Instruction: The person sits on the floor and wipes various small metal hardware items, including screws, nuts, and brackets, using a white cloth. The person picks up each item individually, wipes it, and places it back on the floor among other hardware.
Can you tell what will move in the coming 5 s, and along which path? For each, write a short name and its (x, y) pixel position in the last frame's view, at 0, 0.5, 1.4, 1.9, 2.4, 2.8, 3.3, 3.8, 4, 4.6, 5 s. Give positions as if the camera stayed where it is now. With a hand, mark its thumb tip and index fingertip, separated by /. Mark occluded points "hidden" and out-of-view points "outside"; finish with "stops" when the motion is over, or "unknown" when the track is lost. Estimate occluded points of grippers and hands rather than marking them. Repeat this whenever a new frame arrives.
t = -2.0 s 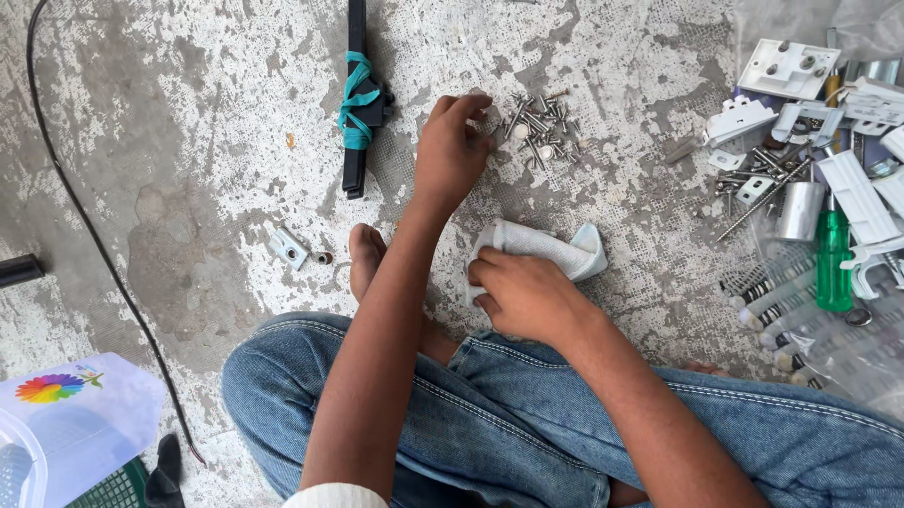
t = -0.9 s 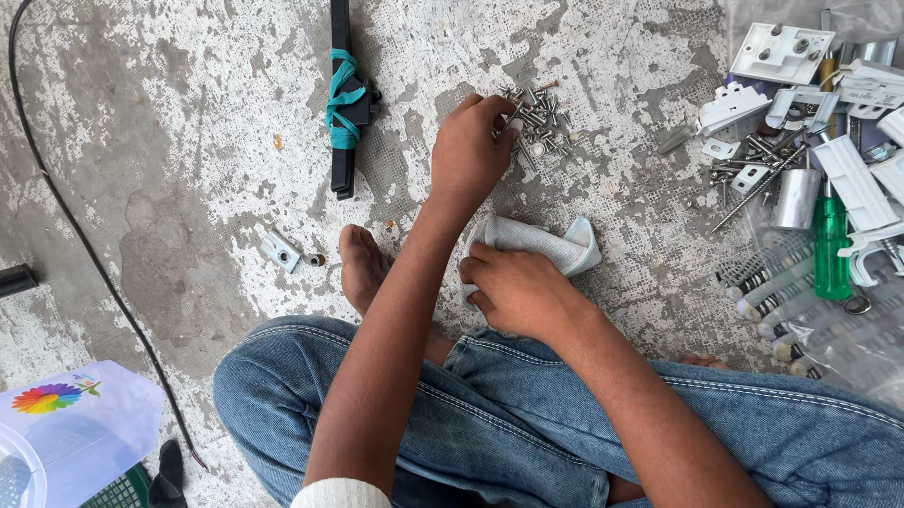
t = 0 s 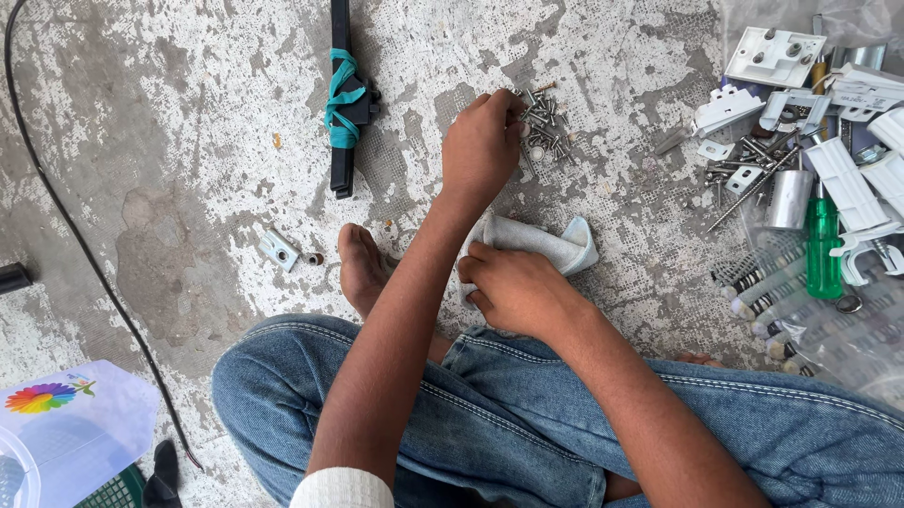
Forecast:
white cloth: (537, 244) (529, 238) (519, 199) (519, 210) (535, 227) (530, 250) (547, 192) (517, 189) (524, 203) (506, 219) (515, 182)
small silver screw: (514, 99) (510, 79) (512, 199) (505, 188) (498, 186) (491, 184) (483, 181) hidden hidden hidden (508, 188)
left hand: (522, 125)/(517, 110) (510, 91)/(506, 76) (500, 197)/(488, 198) (499, 190)/(496, 177) (514, 191)/(502, 180) (522, 170)/(497, 185) (467, 143)/(466, 193) (493, 158)/(495, 194) (503, 164)/(500, 199) (459, 179)/(454, 220) (488, 199)/(466, 217)
right hand: (473, 299)/(471, 281) (465, 279)/(471, 260) (531, 214)/(526, 165) (517, 195)/(512, 178) (536, 173)/(519, 192) (535, 168)/(510, 193) (616, 131)/(569, 128) (508, 215)/(521, 161) (504, 209)/(524, 185) (505, 221)/(506, 177) (522, 201)/(542, 148)

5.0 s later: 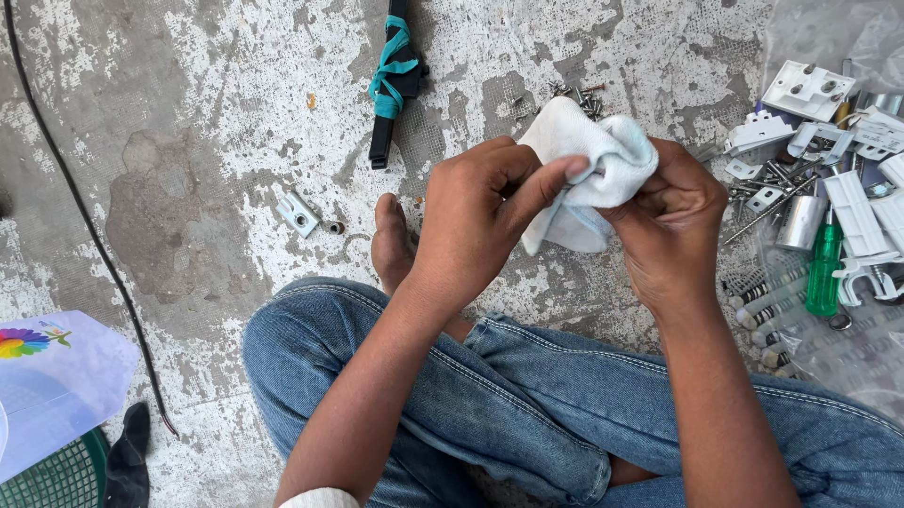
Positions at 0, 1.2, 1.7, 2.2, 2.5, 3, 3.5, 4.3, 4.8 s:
white cloth: (586, 169) (580, 179) (579, 175) (540, 186) (556, 178) (560, 174) (499, 258) (508, 255) (511, 252)
small silver screw: (595, 171) hidden (565, 186) (748, 243) hidden hidden hidden hidden hidden
pile of small screws: (579, 100) (579, 100) (579, 100) (579, 100) (579, 100) (579, 100) (579, 100) (587, 125) (597, 132)
left hand: (577, 178)/(541, 196) (567, 195)/(565, 178) (562, 193)/(562, 173) (742, 243)/(739, 229) (749, 208)/(760, 204) (774, 179)/(787, 167) (547, 140)/(564, 102) (614, 146)/(594, 78) (602, 140)/(606, 123)
right hand: (593, 187)/(617, 140) (592, 186)/(606, 158) (581, 186)/(588, 152) (530, 241)/(506, 227) (538, 233)/(515, 225) (515, 255)/(510, 228) (483, 330)/(449, 300) (486, 328)/(475, 319) (485, 333)/(474, 319)

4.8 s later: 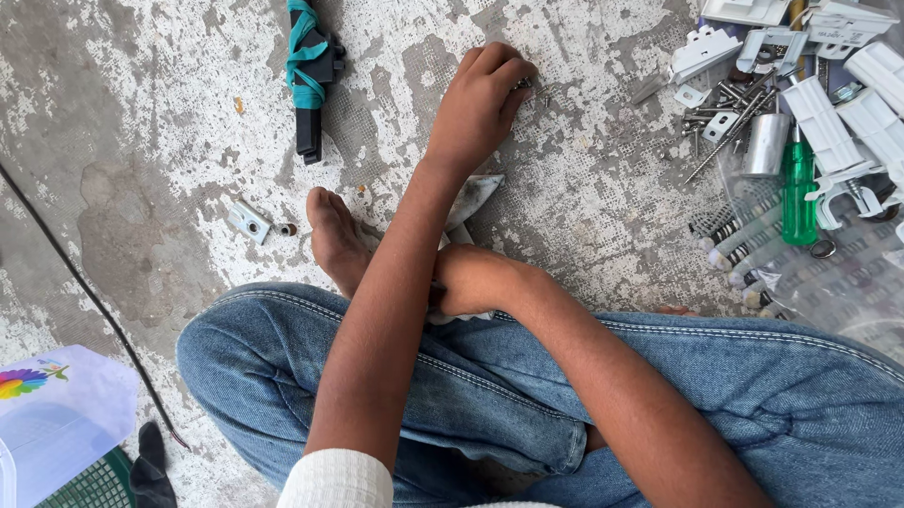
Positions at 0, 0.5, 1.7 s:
white cloth: (460, 226) (440, 228) (437, 230)
thin metal screw: hidden (490, 81) (458, 30)
pile of small screws: (520, 85) (500, 100) (500, 100)
left hand: (531, 92)/(531, 73) (477, 105)/(494, 90) (453, 47)/(456, 44)
right hand: (442, 311)/(432, 298) (441, 299)/(407, 284) (424, 286)/(403, 275)

